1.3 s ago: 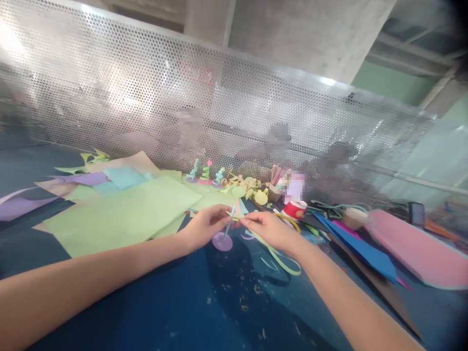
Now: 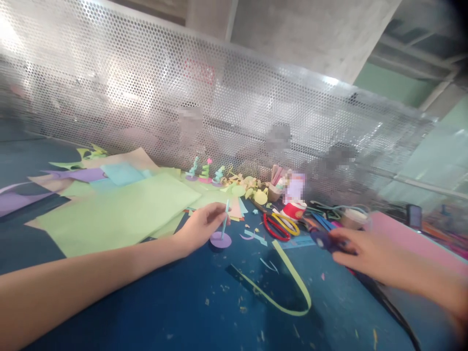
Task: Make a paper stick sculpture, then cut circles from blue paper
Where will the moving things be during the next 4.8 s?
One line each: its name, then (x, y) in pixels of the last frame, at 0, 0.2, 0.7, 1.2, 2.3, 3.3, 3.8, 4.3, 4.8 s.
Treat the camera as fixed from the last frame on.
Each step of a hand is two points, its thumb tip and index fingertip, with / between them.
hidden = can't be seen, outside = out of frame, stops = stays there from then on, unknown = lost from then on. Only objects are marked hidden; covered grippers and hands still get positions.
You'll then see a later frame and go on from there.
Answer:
dark blue hot glue gun: (328, 242) (291, 233) (266, 235) (267, 235) (267, 233) (289, 244) (303, 251) stops
left hand: (228, 215)/(231, 215) (227, 215)/(226, 215) (227, 217)/(226, 217) (228, 219)/(228, 219) (230, 219)/(229, 221) (231, 221)/(233, 223) (231, 223)/(233, 223) (231, 224)/(235, 213) (229, 221)/(230, 217)
right hand: (330, 254)/(324, 246) (292, 241)/(287, 248) (262, 247)/(257, 259) stops

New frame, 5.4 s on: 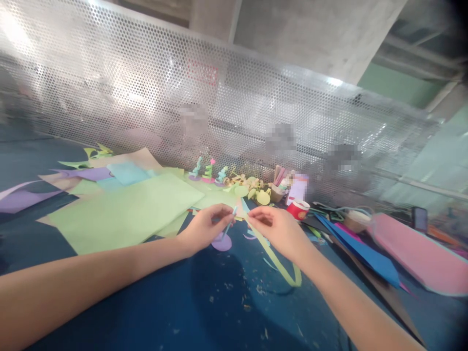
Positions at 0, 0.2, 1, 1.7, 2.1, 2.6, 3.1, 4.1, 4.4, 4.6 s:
light blue paper stick on a purple round base: (227, 227) (227, 227) (226, 228) (227, 227) (227, 228) (224, 227) (228, 220) (228, 229) (241, 232) (239, 227)
long light green paper strip: (288, 279) (283, 274) (274, 272) (273, 272) (244, 281) (243, 279) (259, 275) (222, 265) (222, 248) (220, 239)
left hand: (234, 217)/(235, 219) (233, 217)/(235, 216) (232, 217)/(230, 217) (234, 219)/(232, 219) (235, 220)/(233, 219) (230, 217)/(231, 215) (233, 221)/(234, 218) (238, 235)/(238, 232) (238, 236)/(239, 226) (238, 232)/(240, 225)
right hand: (249, 221)/(246, 220) (246, 219)/(243, 218) (240, 216)/(237, 215) (237, 214)/(233, 213) (235, 214)/(235, 214) (235, 213)/(234, 212) (247, 213)/(242, 211) (237, 228)/(233, 230) (241, 211)/(243, 212) (242, 211)/(248, 214)

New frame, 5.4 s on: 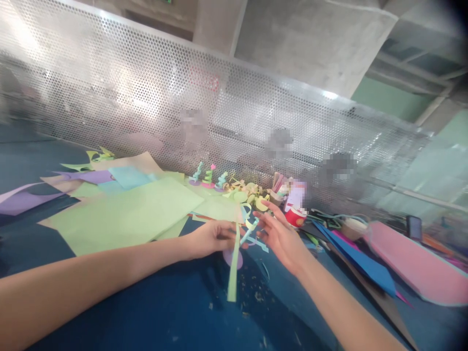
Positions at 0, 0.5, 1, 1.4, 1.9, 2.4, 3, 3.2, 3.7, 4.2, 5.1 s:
light blue paper stick on a purple round base: (242, 242) (244, 252) (241, 239) (237, 233) (236, 230) (235, 231) (232, 231) (233, 231) (235, 232) (238, 234) (237, 240)
long light green paper strip: (236, 246) (243, 253) (252, 243) (241, 214) (252, 249) (254, 251) (254, 251) (254, 249) (251, 251) (250, 252) (255, 255)
left hand: (242, 246)/(248, 242) (242, 255)/(248, 251) (241, 243)/(247, 244) (237, 232)/(241, 221) (236, 229)/(235, 207) (236, 229)/(243, 219) (236, 226)/(242, 219) (236, 227)/(243, 221) (239, 232)/(246, 224) (238, 236)/(243, 220) (239, 237)/(241, 232)
right hand: (265, 213)/(262, 204) (256, 224)/(242, 222) (256, 229)/(258, 235) (254, 225)/(259, 241) (251, 234)/(247, 235) (253, 234)/(245, 226) (253, 236)/(243, 226) (248, 233)/(243, 227) (247, 230)/(246, 228) (245, 231)/(243, 228) (245, 229)/(241, 226)

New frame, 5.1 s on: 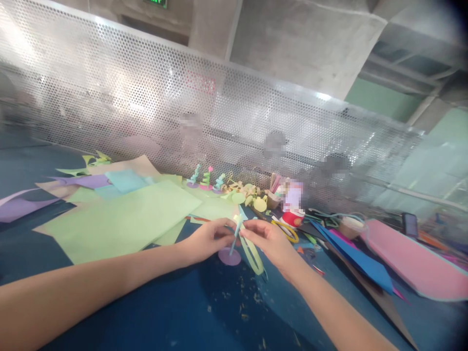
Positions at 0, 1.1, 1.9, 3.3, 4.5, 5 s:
light blue paper stick on a purple round base: (234, 242) (229, 241) (230, 241) (230, 232) (236, 233) (236, 231)
long light green paper strip: (252, 256) (251, 256) (250, 253) (247, 264) (229, 224) (233, 222)
right hand: (241, 231)/(237, 228) (242, 232)/(240, 227) (243, 230)/(241, 227) (248, 244)/(236, 239) (240, 216)/(243, 222) (245, 225)/(248, 223)

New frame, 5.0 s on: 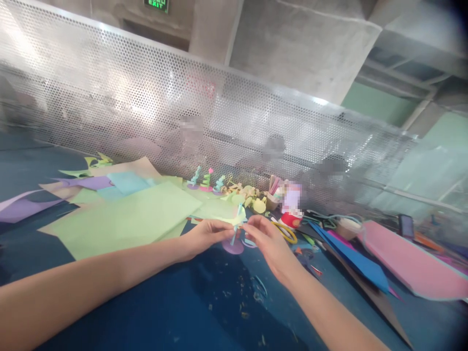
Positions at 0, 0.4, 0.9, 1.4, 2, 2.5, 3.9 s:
long light green paper strip: (234, 222) (236, 220) (242, 220) (246, 220) (256, 244) (243, 218) (257, 252)
left hand: (236, 233)/(241, 238) (238, 238)/(244, 242) (238, 235)/(242, 239) (236, 232)/(244, 225) (240, 237)/(248, 233) (240, 239)/(244, 238) (238, 240)/(243, 228)
right hand: (246, 225)/(248, 223) (237, 226)/(227, 221) (250, 228)/(245, 228) (252, 231)/(248, 229) (244, 228)/(244, 232) (243, 230)/(243, 235) (247, 231)/(246, 230)

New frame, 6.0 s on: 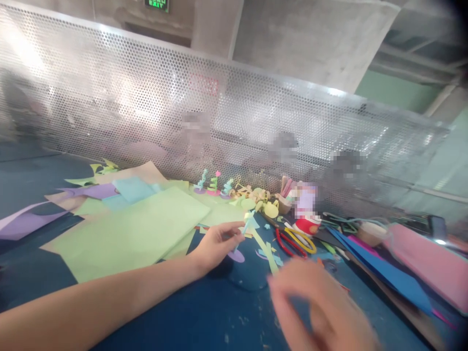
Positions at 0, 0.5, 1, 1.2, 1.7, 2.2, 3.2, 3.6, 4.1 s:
light blue paper stick on a purple round base: (241, 238) (245, 239) (244, 256) (241, 257) (253, 255) (251, 243) (250, 242) (253, 244) (253, 244)
long light green paper strip: (263, 246) (269, 255) (240, 290) (246, 272) (242, 253) (255, 234) (259, 234) (265, 239) (270, 253)
left hand: (245, 238)/(246, 226) (250, 240)/(250, 230) (254, 251)/(261, 249) (257, 259)/(254, 239) (254, 260)/(248, 233) (256, 249)/(258, 239) (254, 248)/(255, 232) (257, 251)/(259, 239) (257, 250)/(260, 246)
right hand: (275, 282)/(268, 260) (268, 250)/(262, 245) (252, 256)/(259, 266) (259, 248)/(252, 253) (252, 235)/(256, 238) (262, 232)/(263, 245) (265, 248)/(266, 258) (259, 243)/(253, 247) (258, 242)/(259, 242)

